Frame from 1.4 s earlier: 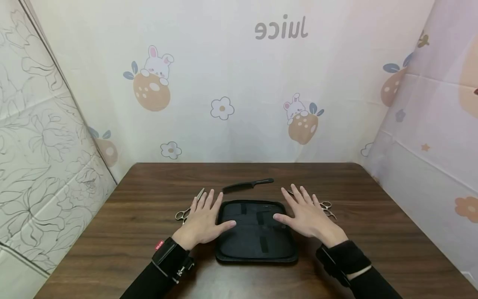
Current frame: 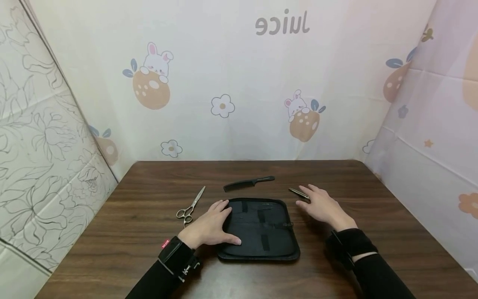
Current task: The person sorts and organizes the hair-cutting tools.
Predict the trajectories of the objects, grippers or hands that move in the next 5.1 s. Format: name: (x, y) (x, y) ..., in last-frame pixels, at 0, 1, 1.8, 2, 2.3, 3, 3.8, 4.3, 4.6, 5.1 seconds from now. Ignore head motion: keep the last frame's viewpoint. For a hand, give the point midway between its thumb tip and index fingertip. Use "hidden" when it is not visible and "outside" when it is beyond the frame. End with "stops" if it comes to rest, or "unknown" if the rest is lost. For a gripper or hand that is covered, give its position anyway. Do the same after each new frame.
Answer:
silver thinning scissors: (308, 198) (312, 199) (314, 202) (313, 203) (313, 203) (305, 206) (294, 203) (288, 206) (286, 205) (279, 205)
right hand: (306, 195) (320, 205) (324, 206) (324, 208) (322, 208) (313, 212) (304, 209) (298, 210) (294, 210) (288, 209)

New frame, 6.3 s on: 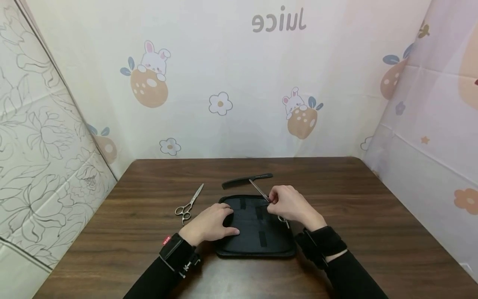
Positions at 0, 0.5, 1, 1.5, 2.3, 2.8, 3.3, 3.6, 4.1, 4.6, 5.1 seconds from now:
silver thinning scissors: (269, 201) (264, 201) (257, 201) (254, 201) (253, 203) (249, 201) (241, 197) (239, 196) (236, 197) (233, 196) (230, 195)
left hand: (243, 223) (254, 207) (254, 193) (257, 194) (256, 194) (254, 191) (249, 185) (248, 185) (247, 186) stops
right hand: (279, 205) (274, 205) (268, 207) (265, 206) (262, 208) (258, 205) (265, 202) (271, 208) (275, 222) stops

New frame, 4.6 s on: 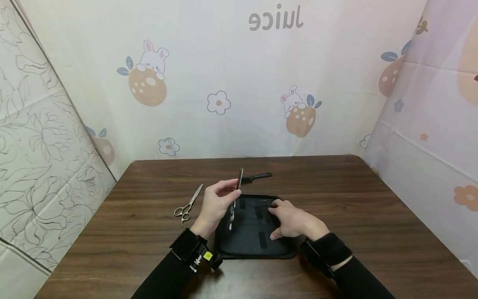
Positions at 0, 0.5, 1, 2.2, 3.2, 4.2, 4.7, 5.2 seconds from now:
silver thinning scissors: (235, 199) (231, 198) (225, 193) (221, 195) (216, 197) stops
left hand: (247, 188) (245, 188) (239, 185) (236, 194) (230, 198) (230, 203) stops

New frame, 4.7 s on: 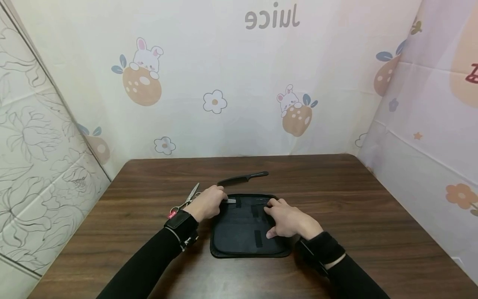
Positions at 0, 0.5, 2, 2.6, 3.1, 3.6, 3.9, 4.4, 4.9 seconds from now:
silver thinning scissors: (213, 200) (213, 199) (221, 201) stops

